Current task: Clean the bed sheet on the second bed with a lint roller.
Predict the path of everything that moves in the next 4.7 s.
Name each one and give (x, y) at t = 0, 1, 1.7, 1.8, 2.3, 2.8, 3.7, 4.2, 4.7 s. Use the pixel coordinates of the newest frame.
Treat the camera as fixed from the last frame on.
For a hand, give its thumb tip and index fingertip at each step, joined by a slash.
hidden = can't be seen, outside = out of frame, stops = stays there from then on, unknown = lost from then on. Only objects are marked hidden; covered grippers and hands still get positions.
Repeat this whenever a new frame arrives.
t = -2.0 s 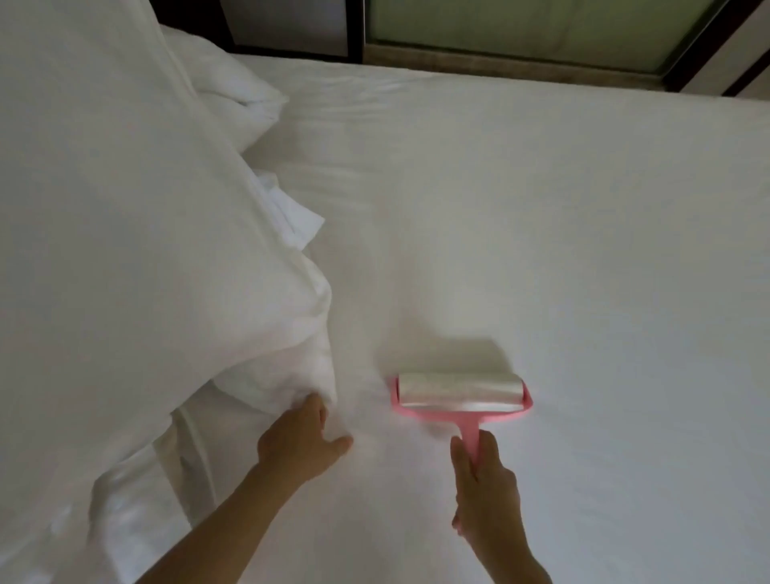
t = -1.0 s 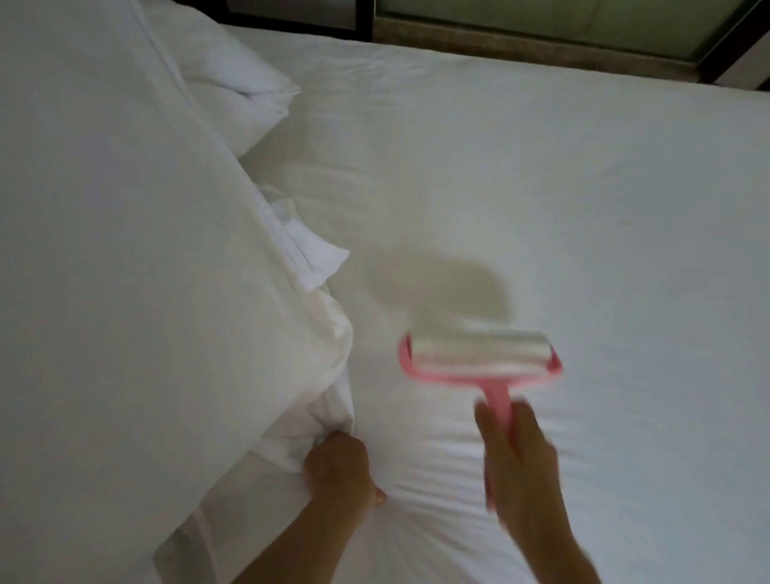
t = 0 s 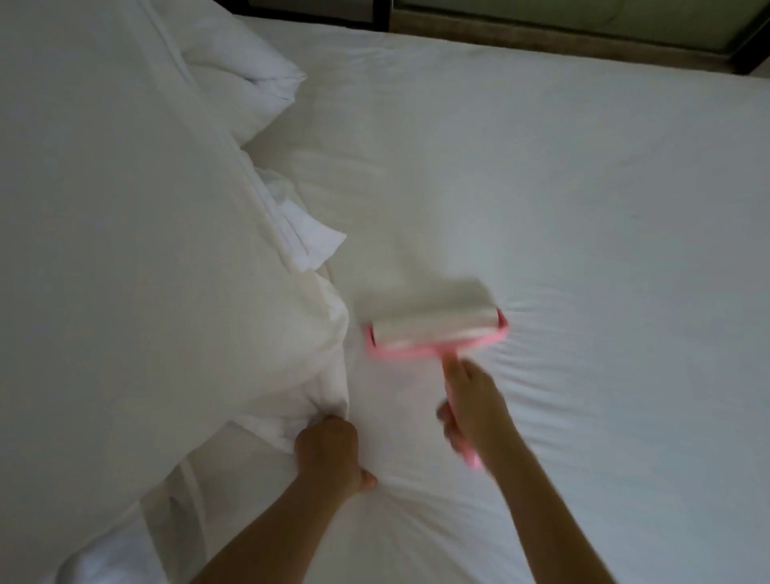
pink lint roller: (439, 340) (467, 274) (662, 470) (672, 347) hidden hidden hidden hidden hidden
left hand: (375, 466)/(346, 423) (373, 465)/(342, 418) (466, 465)/(439, 471) (482, 464)/(467, 466) unknown
right hand: (447, 339)/(443, 378) (463, 296)/(453, 307) (644, 496)/(635, 513) (668, 371)/(663, 366) unknown

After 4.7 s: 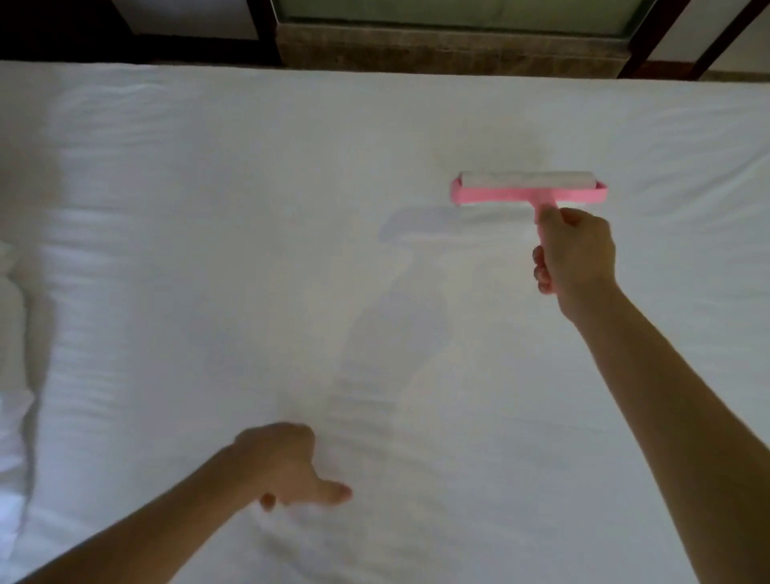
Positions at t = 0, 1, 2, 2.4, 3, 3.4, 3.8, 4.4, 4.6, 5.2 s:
pink lint roller: hidden (389, 298) (534, 236) (532, 229) outside outside outside (514, 557) outside outside

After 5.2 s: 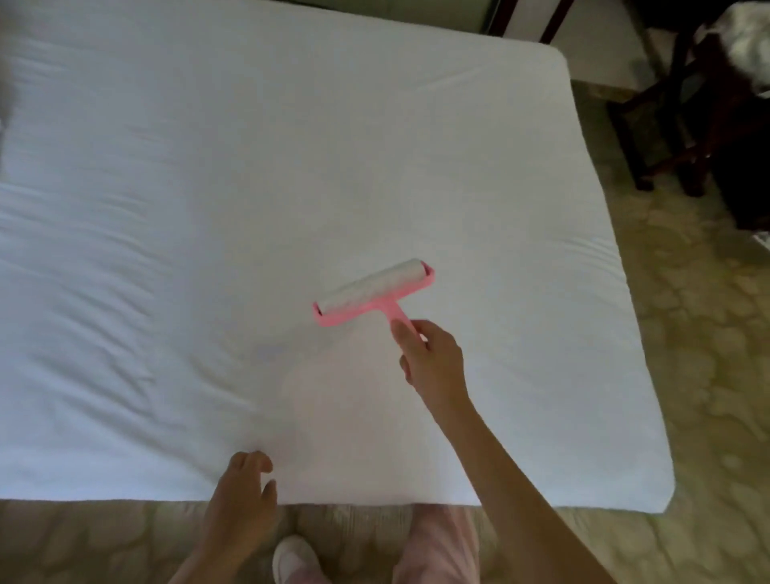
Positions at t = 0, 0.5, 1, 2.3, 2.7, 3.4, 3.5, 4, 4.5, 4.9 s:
pink lint roller: (378, 297) (554, 470) (615, 350) outside outside outside outside outside outside outside
left hand: (272, 483)/(273, 471) (424, 444)/(425, 438) (513, 436)/(515, 433) unknown
right hand: (396, 321)/(392, 335) (577, 501)/(585, 512) (631, 374)/(629, 384) outside outside outside outside outside outside outside

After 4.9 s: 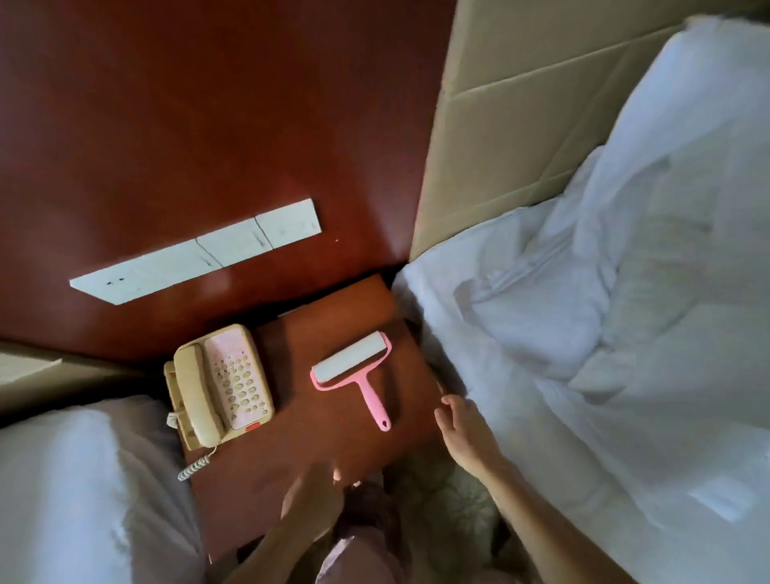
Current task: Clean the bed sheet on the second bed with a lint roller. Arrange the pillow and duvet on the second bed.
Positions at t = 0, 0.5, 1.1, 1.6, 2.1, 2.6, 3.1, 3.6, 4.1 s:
white pillow: (686, 277) (686, 277) (676, 296) (704, 290) (763, 273) (717, 261) (718, 257) (742, 259) outside
left hand: (337, 472)/(338, 468) (664, 395)/(657, 389) outside outside outside outside/(740, 147) (761, 143)/(641, 167) outside/(703, 187) outside
right hand: (439, 404)/(445, 395) outside outside outside outside outside outside outside outside

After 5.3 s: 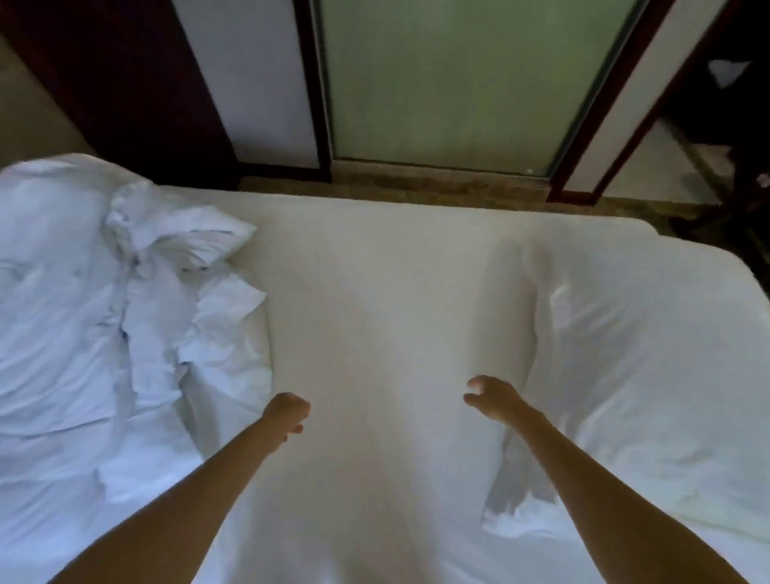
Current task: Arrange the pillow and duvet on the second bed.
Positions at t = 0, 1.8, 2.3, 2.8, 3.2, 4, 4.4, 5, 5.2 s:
white pillow: (656, 379) (656, 379) (656, 379) (656, 379) (656, 379) (656, 379) (656, 379) outside outside
white duvet: (114, 349) (68, 355) (183, 360) (380, 357) stops
right hand: (464, 395)/(468, 383) (108, 330)/(149, 298) (180, 349)/(227, 293) (460, 406)/(480, 366) (459, 420)/(457, 397) (675, 451)/(667, 432) outside outside outside

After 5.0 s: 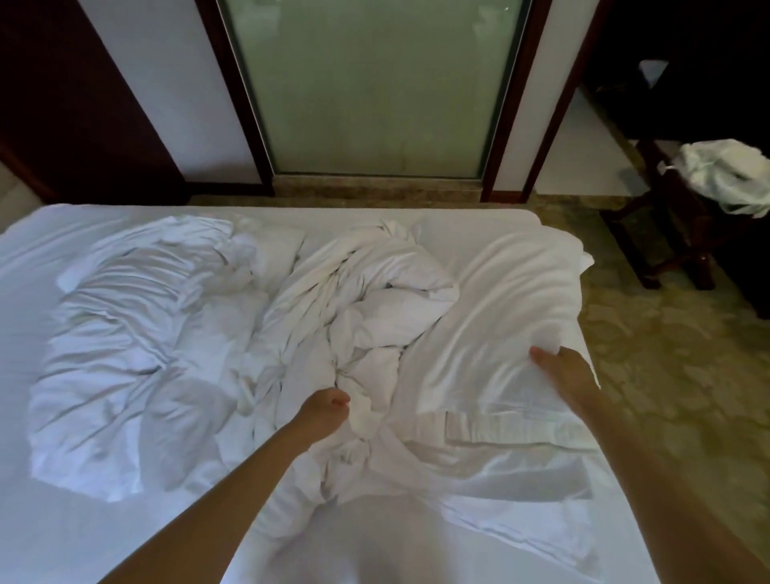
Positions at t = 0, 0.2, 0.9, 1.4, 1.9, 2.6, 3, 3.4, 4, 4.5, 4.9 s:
white pillow: (499, 337) (474, 335) (163, 370) (190, 376) (230, 371) outside outside outside stops
left hand: (343, 406)/(350, 399) (305, 383)/(308, 380) (1, 434)/(6, 433) (116, 399)/(121, 408) (123, 352)/(131, 353) outside outside outside outside (140, 419)/(158, 414) (216, 428)/(228, 431)
right hand: (526, 344)/(537, 356) (448, 258)/(462, 264) outside/(4, 469) (236, 356)/(243, 345) (283, 326)/(291, 346) outside outside outside outside (287, 388)/(288, 390) (351, 447)/(359, 439)

